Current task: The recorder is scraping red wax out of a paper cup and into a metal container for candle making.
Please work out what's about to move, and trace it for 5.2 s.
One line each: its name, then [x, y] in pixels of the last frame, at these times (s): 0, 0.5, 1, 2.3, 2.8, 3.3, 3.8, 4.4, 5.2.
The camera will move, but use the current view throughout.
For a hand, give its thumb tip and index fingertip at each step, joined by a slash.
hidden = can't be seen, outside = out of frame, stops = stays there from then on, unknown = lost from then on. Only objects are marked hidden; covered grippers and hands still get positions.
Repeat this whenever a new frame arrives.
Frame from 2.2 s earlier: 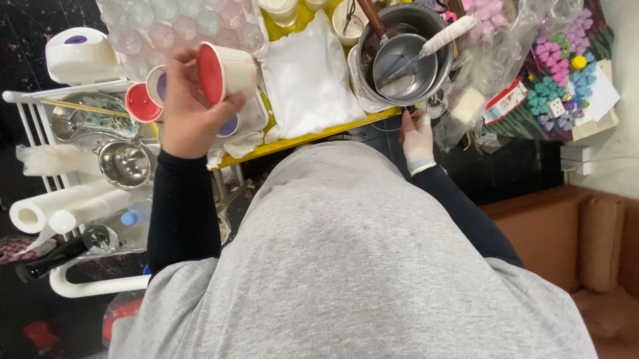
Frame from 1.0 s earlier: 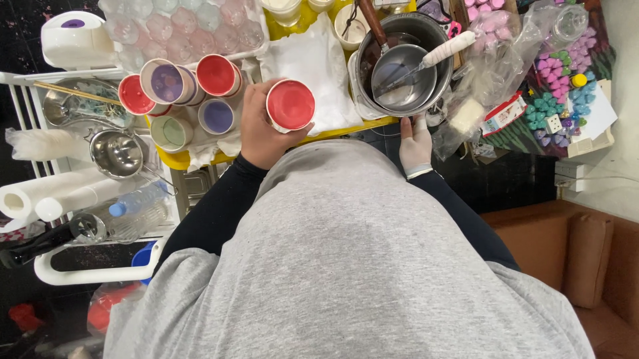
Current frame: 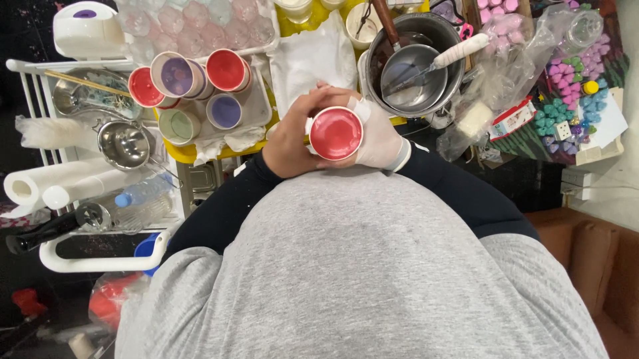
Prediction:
paper cup of red wax: [335, 133] [325, 126] [322, 129] [321, 123] [314, 135] [318, 126] [328, 127] [320, 117] [364, 83]
spatula with white wrapped handle: [437, 63] [437, 63] [437, 63] [437, 63] [437, 63] [437, 63] [437, 63] [437, 63] [466, 75]
left hand: [342, 154]/[323, 89] [338, 136]/[325, 86] [342, 151]/[306, 70] [340, 135]/[310, 66] [343, 159]/[338, 88] [338, 138]/[298, 65] [350, 132]/[296, 67] [347, 131]/[315, 92] [373, 117]/[358, 56]
right hand: [322, 167]/[317, 102] [305, 156]/[307, 90] [309, 168]/[308, 106] [297, 151]/[307, 97] [304, 176]/[289, 104] [297, 156]/[308, 103] [303, 153]/[313, 100] [434, 62]/[459, 27] [473, 70]/[486, 58]

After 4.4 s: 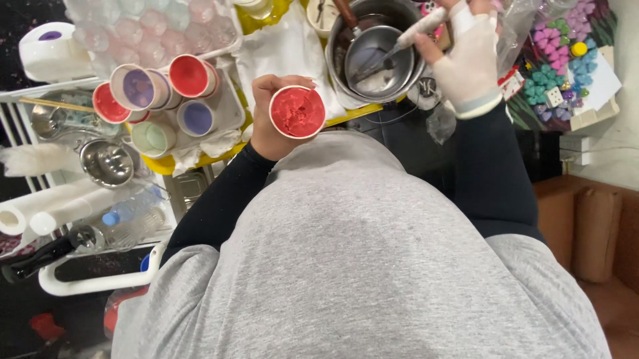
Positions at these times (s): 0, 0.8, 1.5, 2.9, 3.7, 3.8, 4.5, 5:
paper cup of red wax: [297, 112] [337, 72] [346, 49] [358, 63] [363, 56] [364, 55] [360, 60] [358, 56]
spatula with white wrapped handle: [401, 43] [442, 51] [464, 46] [428, 65] [421, 77] [419, 77] [407, 94] [407, 91]
left hand: [327, 123]/[288, 86] [351, 105]/[326, 45] [343, 50]/[344, 21] [352, 49]/[359, 39] [356, 47]/[359, 27] [355, 47]/[361, 27] [349, 32]/[358, 33] [350, 29]/[356, 31]
right hand: [407, 42]/[428, 2] [447, 46]/[459, 32] [500, 48]/[498, 39] [447, 64]/[452, 56] [430, 79]/[429, 67] [426, 85]/[418, 67] [411, 112]/[409, 94] [406, 111]/[399, 92]

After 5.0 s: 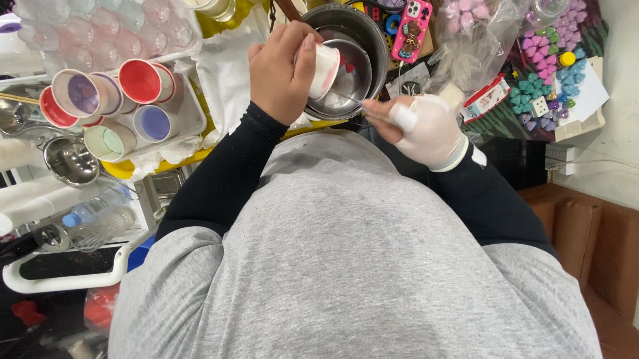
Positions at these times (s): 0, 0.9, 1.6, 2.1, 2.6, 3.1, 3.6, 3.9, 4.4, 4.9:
paper cup of red wax: [319, 70] [332, 77] [331, 73] [327, 71] [322, 66] [312, 62] [311, 67] [315, 64] [320, 67] [326, 70]
spatula with white wrapped handle: [365, 107] [376, 105] [378, 99] [380, 97] [385, 96] [388, 99] [376, 98] [390, 96] [385, 97] [391, 99]
left hand: [309, 43]/[317, 45] [329, 57]/[335, 48] [320, 52]/[329, 44] [315, 49]/[325, 42] [306, 40]/[316, 32] [293, 34]/[311, 34] [288, 34]/[308, 43] [298, 47]/[310, 36] [334, 60]/[321, 38] [335, 57]/[323, 48]
right hand: [370, 125]/[360, 107] [377, 121]/[379, 106] [387, 106]/[387, 93] [388, 107]/[387, 94] [397, 99]/[394, 92] [404, 102]/[400, 90] [386, 112]/[383, 100] [395, 111]/[403, 91] [388, 113]/[394, 88] [394, 116]/[399, 90]

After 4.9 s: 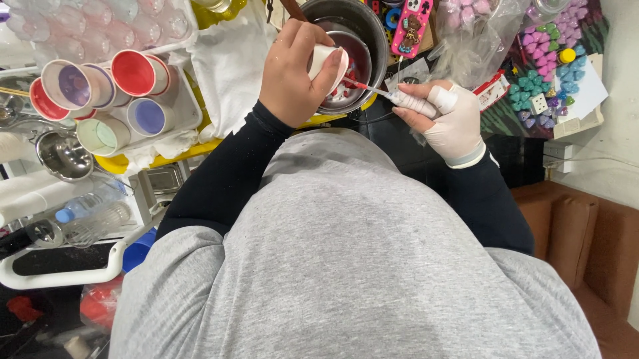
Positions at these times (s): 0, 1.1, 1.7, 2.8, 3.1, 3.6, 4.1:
paper cup of red wax: [327, 68] [339, 69] [334, 64] [317, 46] [308, 47] [310, 98] [298, 100]
spatula with white wrapped handle: [393, 97] [382, 91] [383, 89] [394, 89] [430, 87] [369, 107] [341, 106]
left hand: [337, 54]/[325, 44] [357, 53]/[348, 42] [348, 39]/[340, 41] [298, 12]/[309, 6] [276, 12]/[300, 11] [291, 60]/[314, 64] [274, 71]/[294, 70]
right hand: [396, 114]/[402, 88] [386, 107]/[391, 83] [385, 107]/[391, 83] [393, 104]/[402, 88] [439, 101]/[450, 87] [390, 123]/[374, 105] [358, 122]/[349, 106]

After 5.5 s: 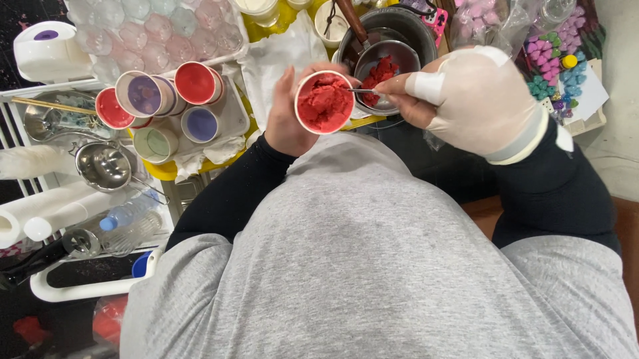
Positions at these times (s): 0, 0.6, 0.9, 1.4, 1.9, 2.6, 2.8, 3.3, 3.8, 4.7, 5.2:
paper cup of red wax: [324, 102] [349, 82] [366, 52] [378, 55] [375, 51] [372, 51] [366, 50] [369, 50] [374, 47] [378, 61] [384, 50]
spatula with white wrapped handle: [377, 93] [399, 84] [404, 73] [410, 79] [418, 80] [417, 79] [411, 76] [400, 85] [396, 90] [407, 96] [418, 84]
left hand: [291, 68]/[334, 67] [313, 55]/[342, 54] [331, 29]/[351, 27] [356, 45]/[364, 36] [351, 37]/[361, 32] [340, 23]/[358, 31] [333, 21]/[353, 32] [332, 20]/[353, 29] [339, 27]/[355, 29] [357, 41]/[362, 44] [357, 33]/[365, 34]
right hand: [392, 103]/[386, 87] [411, 91]/[406, 78] [414, 72]/[404, 70] [421, 80]/[414, 74] [427, 91]/[431, 76] [421, 89]/[423, 79] [414, 85]/[415, 75] [411, 86]/[404, 82] [407, 86]/[397, 87] [413, 103]/[414, 93] [421, 97]/[426, 83]

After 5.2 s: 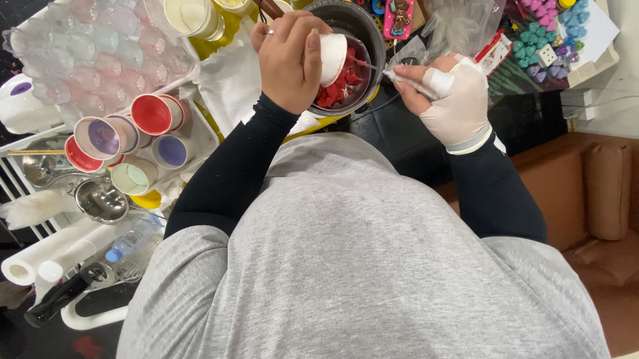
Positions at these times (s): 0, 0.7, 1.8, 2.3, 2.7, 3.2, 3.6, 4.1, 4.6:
paper cup of red wax: [329, 59] [294, 35] [251, 116] [254, 128] stops
spatula with white wrapped handle: [390, 75] [392, 67] [397, 56] [403, 65] [408, 63] [398, 58] [386, 57] [389, 37] [381, 44]
small metal saucepan with wooden handle: [340, 72] [340, 72] [340, 72] [340, 72] [349, 66] [338, 60] [329, 65] [334, 55] [327, 66]
left hand: [314, 35]/[324, 33] [253, 30]/[287, 13] [278, 128]/[230, 93] [284, 15]/[298, 1] [272, 23]/[277, 22] [268, 62]/[264, 55] [270, 77]/[265, 66] [275, 67]/[271, 54] [269, 74]/[266, 64]
right hand: [396, 88]/[398, 73] [392, 76]/[402, 64] [401, 60]/[412, 50] [411, 69]/[422, 60] [422, 67]/[433, 59] [411, 63]/[419, 54] [399, 62]/[408, 51] [400, 47]/[410, 35] [397, 53]/[402, 40]

